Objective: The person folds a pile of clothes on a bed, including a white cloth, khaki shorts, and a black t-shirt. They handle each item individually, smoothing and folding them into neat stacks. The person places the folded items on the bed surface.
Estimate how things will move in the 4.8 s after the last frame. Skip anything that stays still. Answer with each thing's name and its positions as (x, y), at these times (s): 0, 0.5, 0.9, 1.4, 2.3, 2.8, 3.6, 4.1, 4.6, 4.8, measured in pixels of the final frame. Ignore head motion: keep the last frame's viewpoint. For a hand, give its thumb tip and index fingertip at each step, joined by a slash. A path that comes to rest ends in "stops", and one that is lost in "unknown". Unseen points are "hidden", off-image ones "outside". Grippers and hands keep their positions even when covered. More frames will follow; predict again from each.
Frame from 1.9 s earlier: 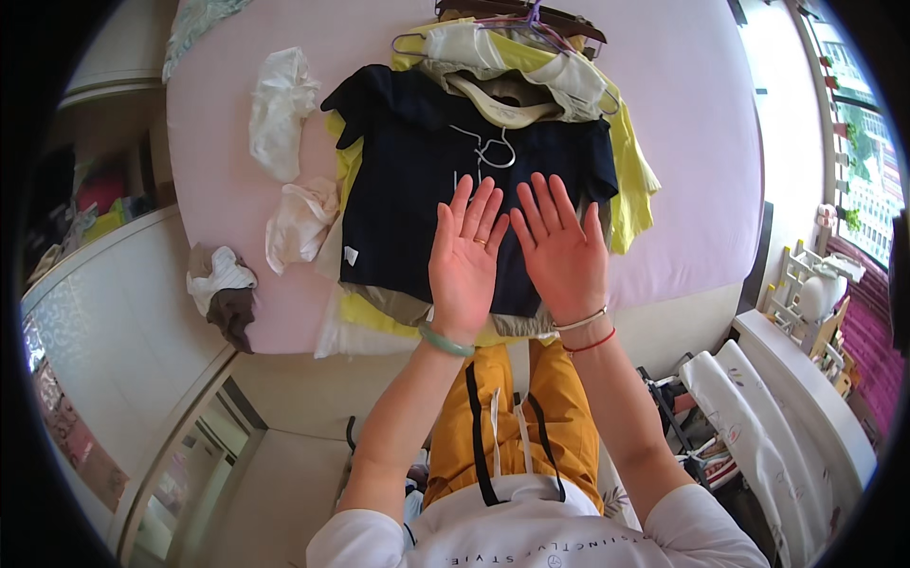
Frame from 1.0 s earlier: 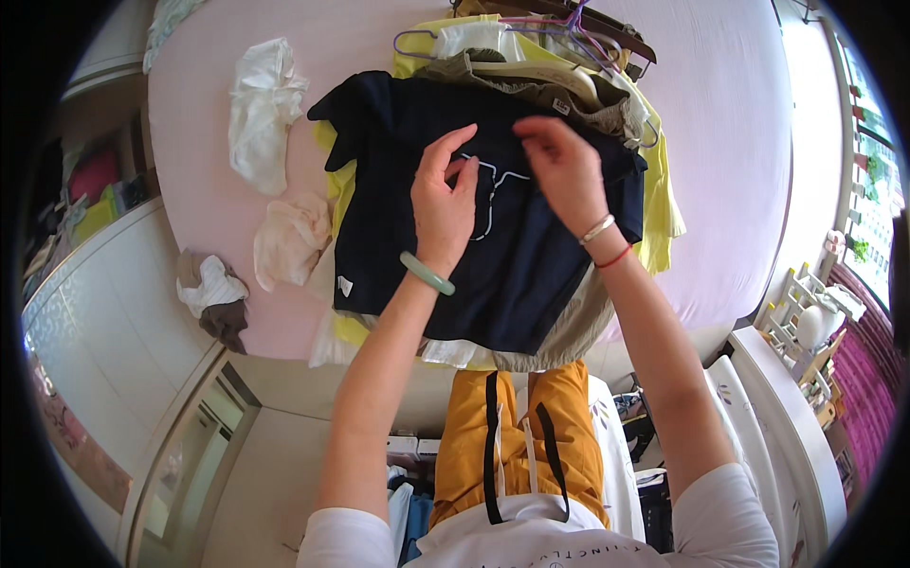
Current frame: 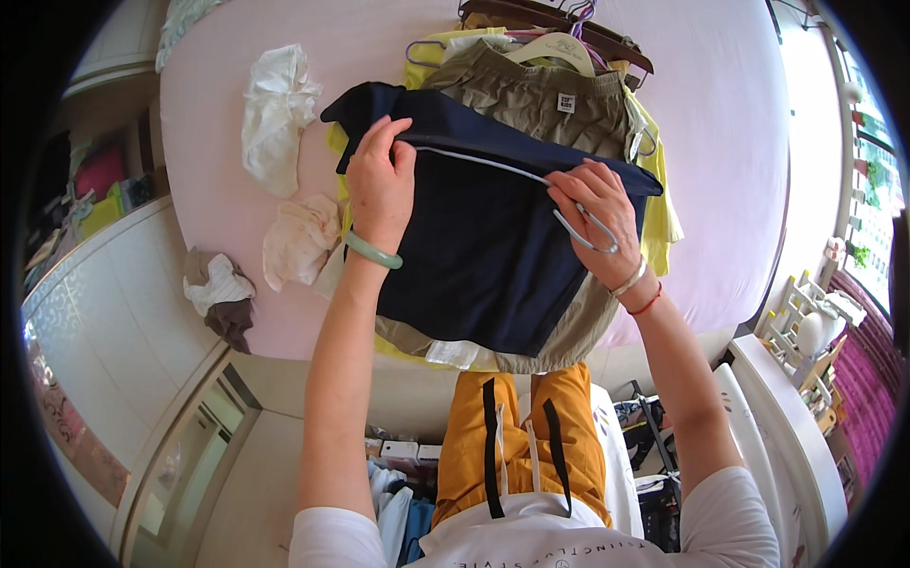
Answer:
dark navy t-shirt: (476, 234) (514, 244) (513, 251) (465, 305) stops
pale blue wire hanger: (533, 176) (764, 173) (764, 216) (701, 233) (716, 231) stops
khaki shorts: (533, 106) (533, 106) (533, 106) (533, 106) (525, 148) (507, 175) (556, 212) stops
wide cream hanger: (555, 47) (555, 47) (555, 47) (555, 47) (551, 77) (553, 147) (713, 231) (729, 181) stops
white sleeveless top: (466, 45) (466, 45) (466, 45) (466, 45) (466, 45) (466, 45) (466, 45) (545, 130) (502, 137) (533, 146)
purple wire hanger: (424, 51) (424, 51) (424, 51) (424, 51) (424, 51) (424, 51) (424, 51) (566, 57) (570, 111) (630, 104)
left hand: (399, 139)/(404, 121) (468, 214)/(463, 209) (513, 212)/(535, 167) (513, 144)/(518, 114) (473, 132)/(466, 118) (414, 137)/(432, 114) (508, 192)/(502, 187) (495, 60)/(488, 34) (414, 95)/(417, 90) (461, 128)/(463, 120)
right hand: (554, 191)/(554, 183) (757, 226)/(735, 199) (782, 224)/(770, 208) (720, 234)/(718, 236) (551, 97)/(568, 77) (593, 178)/(585, 161) (714, 233)/(704, 238) (603, 68)/(604, 66) (603, 134)/(604, 137) (680, 138)/(658, 136)

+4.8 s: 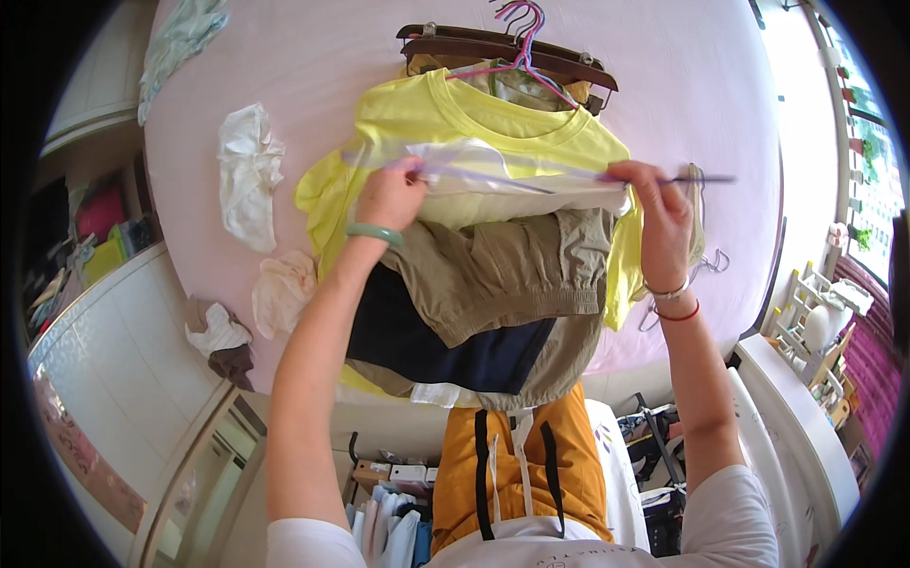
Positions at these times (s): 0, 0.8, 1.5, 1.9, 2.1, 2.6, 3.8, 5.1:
dark navy t-shirt: (434, 355) (434, 355) (434, 355) (434, 355) (434, 355) (434, 355) (444, 387) (359, 335)
khaki shorts: (505, 277) (505, 277) (505, 277) (505, 277) (505, 277) (505, 277) (504, 275) (516, 260)
purple wire hanger: (547, 173) (679, 246) stops
yellow t-shirt: (491, 131) (499, 116) (481, 120) (478, 165) (478, 167) (502, 151) (371, 189) (371, 189)
pink wire hanger: (519, 71) (519, 71) (509, 84) (530, 164) (542, 143) (709, 202) (703, 216) (703, 216)
left hand: (418, 178)/(420, 168) (440, 102)/(428, 76) (430, 99)/(417, 81) (391, 152)/(403, 146) (424, 161)/(425, 154) (441, 141)/(436, 128) (411, 308)/(412, 284) (269, 299)/(285, 293)
right hand: (641, 174)/(618, 173) (712, 246)/(696, 261) (503, 86)/(529, 102) (603, 176)/(593, 181) (657, 169)/(627, 177) (746, 200)/(729, 203) (612, 285)/(622, 270) (275, 290)/(270, 273)

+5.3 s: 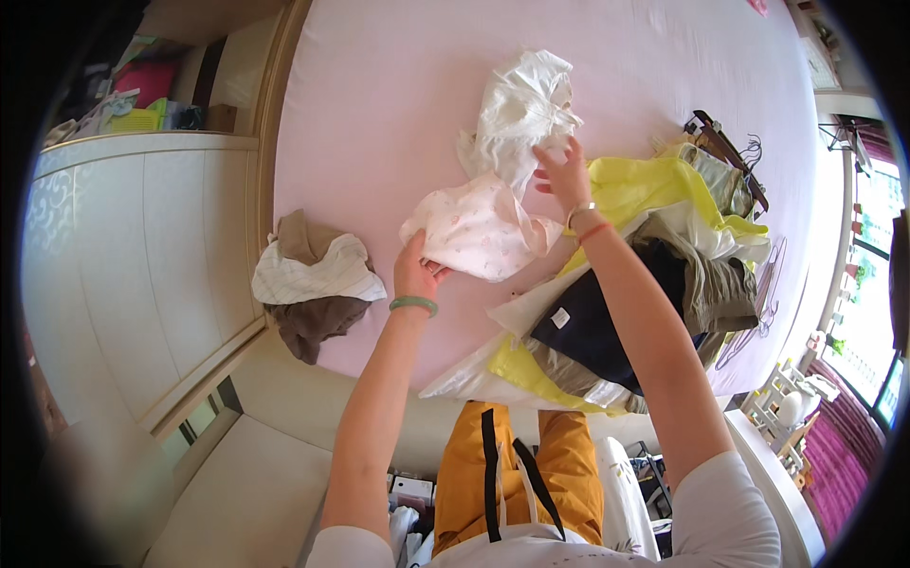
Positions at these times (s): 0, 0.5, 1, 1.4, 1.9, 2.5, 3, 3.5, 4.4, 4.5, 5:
pale pink underwear: (476, 227) (496, 199) (549, 202) stops
white underwear with brown spots: (522, 116) (585, 120) (662, 220) (661, 376) (658, 407) (683, 410) (723, 452) (735, 499) outside outside outside
left hand: (421, 229)/(429, 226) (460, 156)/(454, 149) (645, 192)/(634, 179) (684, 320)/(679, 316) (684, 394)/(677, 364) (673, 420)/(676, 386) (723, 482)/(746, 439) (671, 541)/(697, 510) unknown
right hand: (532, 150)/(547, 145) (630, 147)/(619, 141) (719, 231)/(692, 198) (692, 327)/(683, 341) (711, 367)/(701, 378) (670, 455)/(685, 442) (744, 478)/(752, 455) (786, 479)/(781, 470) (732, 535)/(751, 516) (748, 521)/(765, 508) outside

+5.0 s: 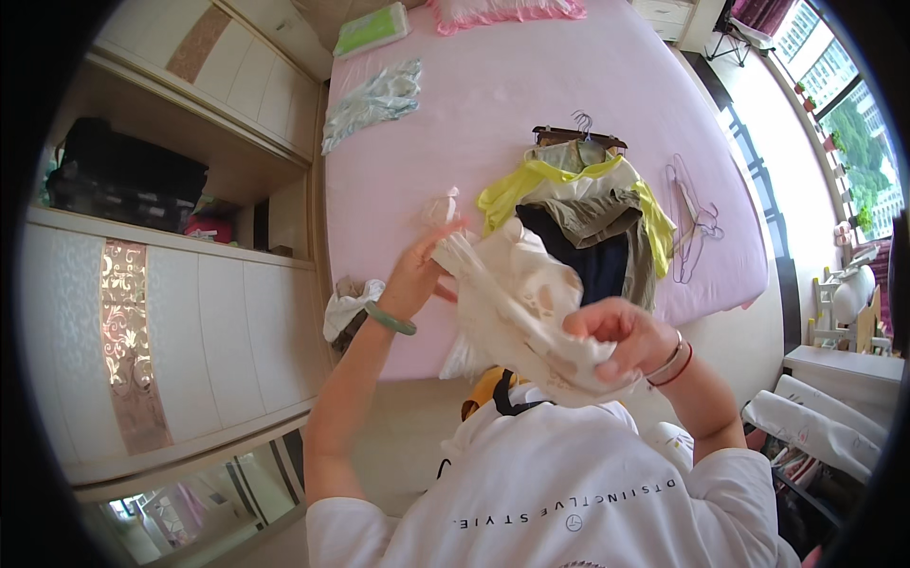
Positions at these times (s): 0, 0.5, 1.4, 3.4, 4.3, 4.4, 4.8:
white underwear with brown spots: (523, 310) (548, 335) (501, 261) (633, 223) (550, 236) (552, 229) (555, 171)
left hand: (454, 250)/(465, 231) (454, 388)/(475, 363) (339, 237)/(353, 237) (594, 220)/(606, 235) (467, 183)/(504, 191) (472, 182)/(507, 189) (442, 191)/(462, 197)
right hand: (609, 362)/(588, 339) (664, 267)/(657, 251) (646, 257)/(655, 234) (740, 77)/(637, 19) (659, 190)/(640, 186) (649, 194)/(641, 175) (684, 192)/(655, 165)

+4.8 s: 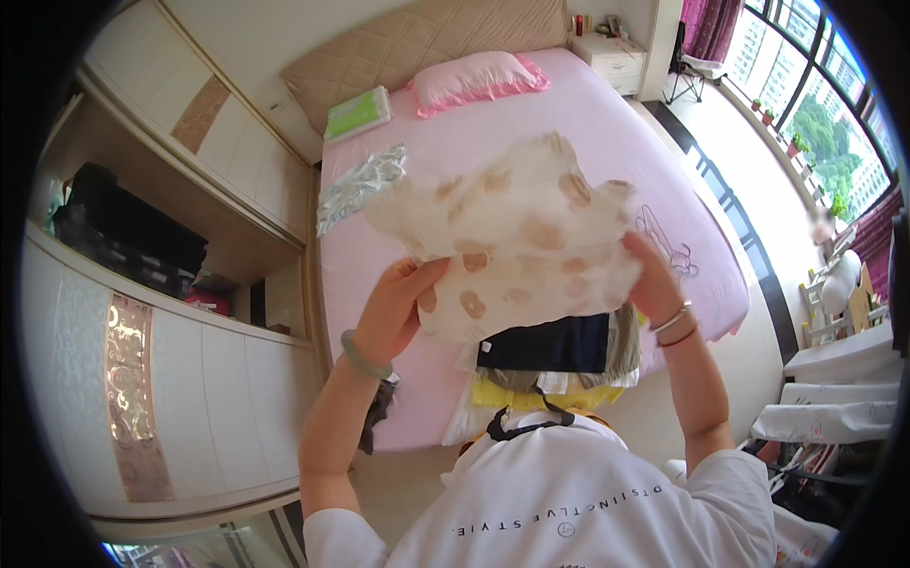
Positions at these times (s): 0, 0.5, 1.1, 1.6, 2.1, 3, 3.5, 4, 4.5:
white underwear with brown spots: (519, 241) (513, 254) (519, 280) (508, 301) (524, 293) (611, 316) (665, 358) (723, 432) (781, 446)
left hand: (434, 266)/(450, 270) (428, 274)/(431, 252) (422, 265)/(437, 248) (477, 294)/(466, 230) (470, 299)/(482, 257) (580, 364)/(589, 341) (633, 391)/(656, 357) (736, 381)/(736, 403) (784, 437)/(781, 440)
right hand: (626, 238)/(601, 222) (618, 229)/(610, 207) (628, 224)/(608, 224) (581, 292)/(589, 261) (584, 308)/(574, 284) (619, 320)/(617, 290) (690, 354)/(693, 322) (741, 434)/(747, 414) (808, 465)/(811, 437)

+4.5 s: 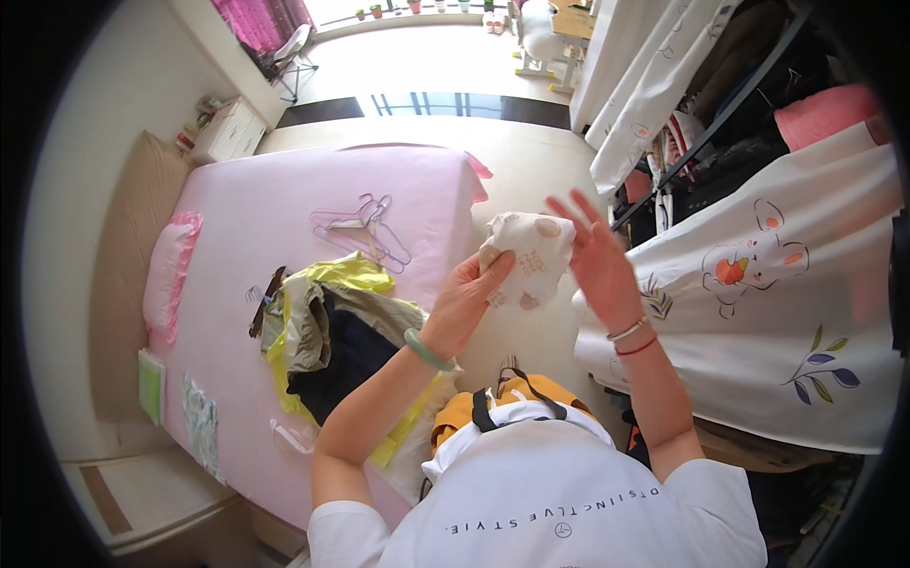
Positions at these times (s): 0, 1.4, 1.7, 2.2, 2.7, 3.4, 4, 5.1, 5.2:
khaki shorts: (334, 315) (334, 315) (334, 315) (334, 315) (334, 315) (334, 315) (334, 315) (334, 315) (355, 328)
white underwear with brown spots: (528, 258) (647, 147) (672, 134) (670, 123) (661, 112) hidden hidden hidden hidden
left hand: (508, 255)/(525, 250) (638, 123)/(639, 130) (661, 116)/(661, 121) (665, 99)/(666, 103) (662, 74)/(663, 76) (646, 97)/(651, 107) (538, 117)/(552, 113) (330, 360)/(337, 361) (335, 359)/(341, 367)
right hand: (595, 222)/(568, 192) (647, 146)/(652, 149) (673, 131)/(675, 134) (674, 123)/(676, 125) (664, 112)/(669, 111) (673, 122)/(666, 120) (597, 120)/(581, 116) (339, 299)/(343, 298) (343, 303)/(350, 297)

